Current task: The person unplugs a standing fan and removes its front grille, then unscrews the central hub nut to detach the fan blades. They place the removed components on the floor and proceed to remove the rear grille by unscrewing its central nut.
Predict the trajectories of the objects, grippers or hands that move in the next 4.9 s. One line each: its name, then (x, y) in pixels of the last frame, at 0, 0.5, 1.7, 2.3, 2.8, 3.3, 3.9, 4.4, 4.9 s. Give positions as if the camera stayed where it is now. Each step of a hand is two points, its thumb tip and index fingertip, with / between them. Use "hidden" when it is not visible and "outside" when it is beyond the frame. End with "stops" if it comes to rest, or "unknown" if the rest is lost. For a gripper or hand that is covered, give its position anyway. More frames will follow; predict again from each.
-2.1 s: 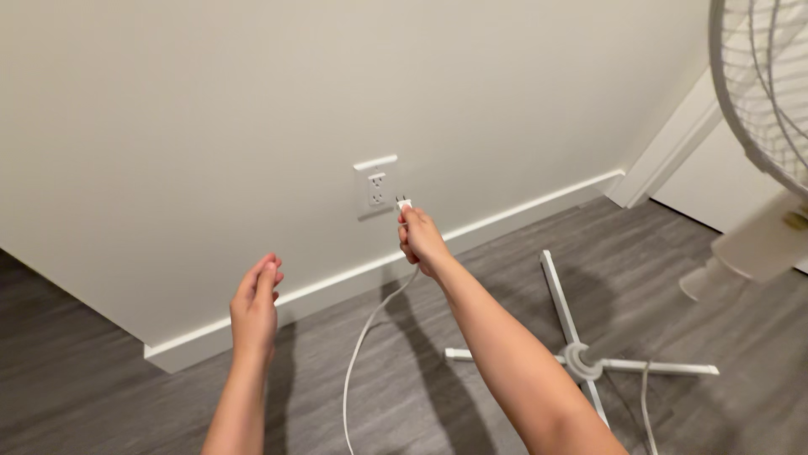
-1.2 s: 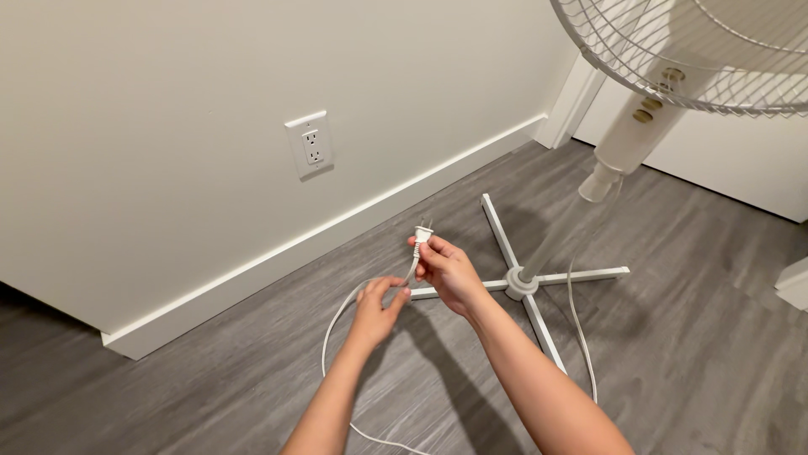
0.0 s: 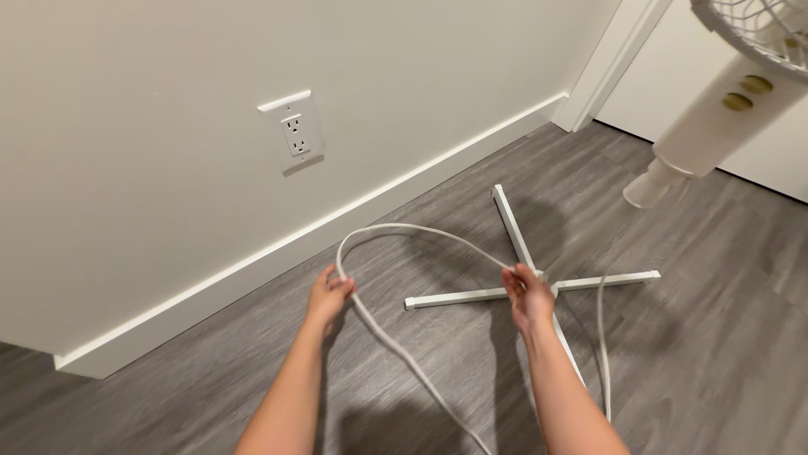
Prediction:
white power plug with cord: (535, 274) (510, 315) (532, 310) stops
white wire front fan grille: (761, 28) (761, 28) (761, 28) (761, 28) (710, 105) (658, 144) (742, 184) outside outside
left hand: (351, 282)/(334, 265) (368, 324)/(358, 311) (457, 48)/(457, 10) unknown
right hand: (523, 266)/(519, 267) (494, 300)/(501, 301) unknown

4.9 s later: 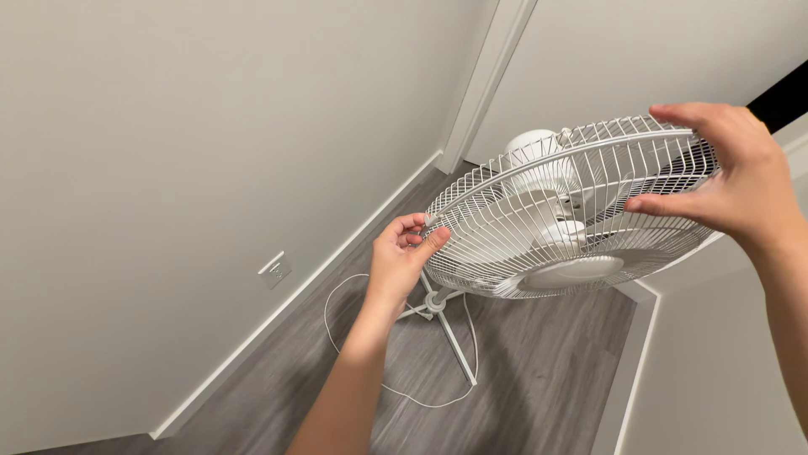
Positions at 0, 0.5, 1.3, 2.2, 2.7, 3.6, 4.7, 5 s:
white wire front fan grille: (568, 249) (574, 247) (573, 252) (571, 263) (555, 250) (503, 253) (511, 259) (502, 259)
left hand: (449, 232)/(431, 217) (463, 246)/(428, 228) (463, 251)/(423, 237) (534, 272)/(506, 185) (518, 244)/(494, 176) (651, 257)/(668, 155) (643, 263)/(658, 170) (642, 265)/(662, 174)
right hand: (627, 204)/(662, 113) (628, 214)/(666, 118) (534, 240)/(563, 142) (531, 243)/(566, 152) (697, 227)/(760, 172) (630, 244)/(652, 208) (657, 210)/(642, 212) (653, 206)/(642, 216)

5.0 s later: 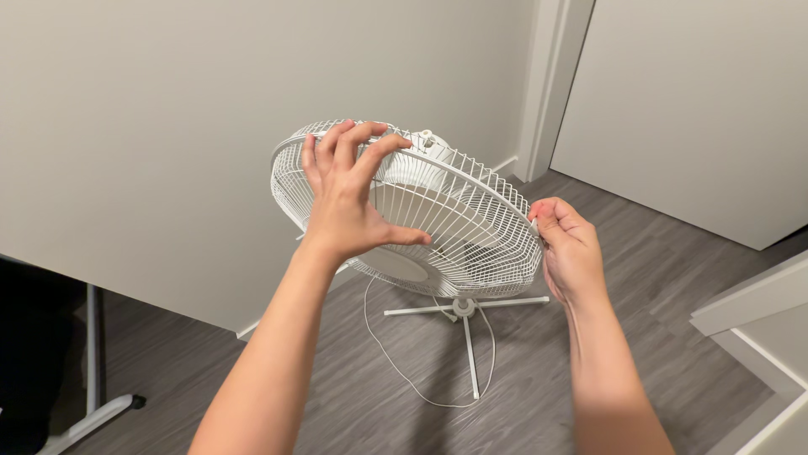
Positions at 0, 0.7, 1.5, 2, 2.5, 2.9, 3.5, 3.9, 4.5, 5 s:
white wire front fan grille: (398, 246) (396, 246) (395, 245) (405, 232) (413, 203) (403, 210) (396, 210) (395, 211) (399, 207) (413, 186)
left hand: (429, 250)/(407, 151) (428, 244)/(409, 145) (427, 239)/(408, 142) (446, 217)/(416, 114) unknown
right hand: (545, 205)/(531, 216) (556, 213)/(548, 213) (576, 236)/(568, 221) (532, 280)/(531, 255) (501, 273)/(521, 244) (486, 264)/(505, 241) (495, 259)/(508, 249) (495, 263)/(508, 256) (497, 265)/(511, 251) (478, 257)/(515, 227)

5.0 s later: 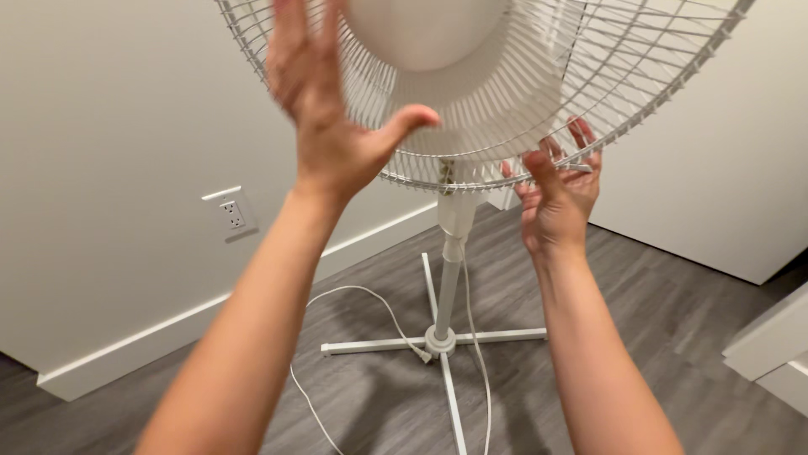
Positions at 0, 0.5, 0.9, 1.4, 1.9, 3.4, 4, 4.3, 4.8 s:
white wire front fan grille: (427, 28) (471, 27) (490, 8) (485, 7) outside outside (455, 32) stops
left hand: (419, 129)/(325, 19) (308, 152)/(368, 161) (308, 151)/(356, 172) (324, 149)/(362, 168) (348, 164)/(366, 173) (318, 148)/(293, 126) (354, 156)/(289, 132) stops
right hand: (530, 154)/(576, 122) (550, 154)/(582, 120) (550, 163)/(579, 124) (547, 165)/(576, 131) (540, 163)/(572, 128) (544, 167)/(575, 136) (538, 185)/(625, 118) (554, 151)/(672, 96) (557, 123)/(695, 71)

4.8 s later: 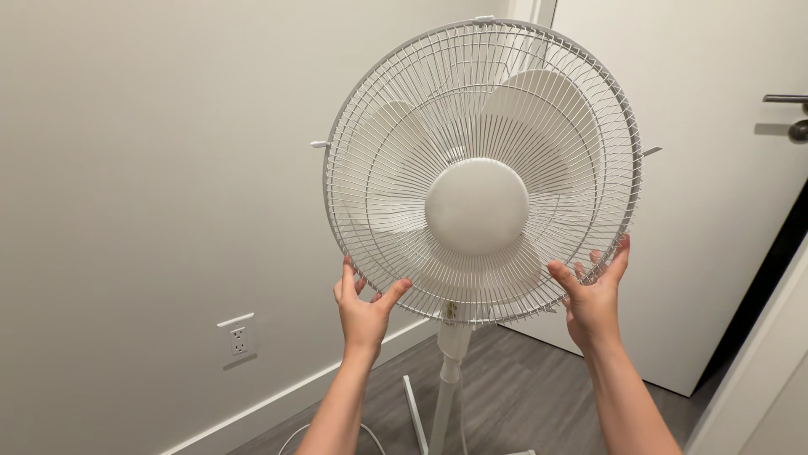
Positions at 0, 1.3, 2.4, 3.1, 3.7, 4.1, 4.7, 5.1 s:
white wire front fan grille: (477, 206) (470, 215) outside outside outside outside stops
left hand: (408, 283)/(346, 258) (392, 299)/(330, 271) outside outside outside outside outside (372, 386)/(336, 340)
right hand: (550, 267)/(624, 239) (558, 288)/(642, 256) outside outside outside outside outside/(500, 433) (557, 400)/(596, 365)

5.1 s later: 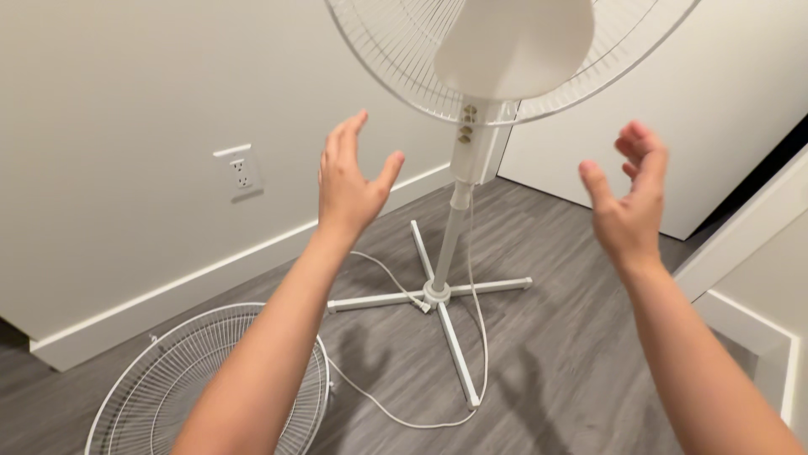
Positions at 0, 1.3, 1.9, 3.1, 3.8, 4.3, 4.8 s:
white three-blade fan propeller: (518, 44) (518, 44) outside outside outside outside outside
left hand: (399, 160)/(360, 115) (412, 47)/outside (467, 10)/outside outside outside outside outside
right hand: (586, 166)/(633, 128) (634, 49)/(711, 1) outside outside outside outside outside

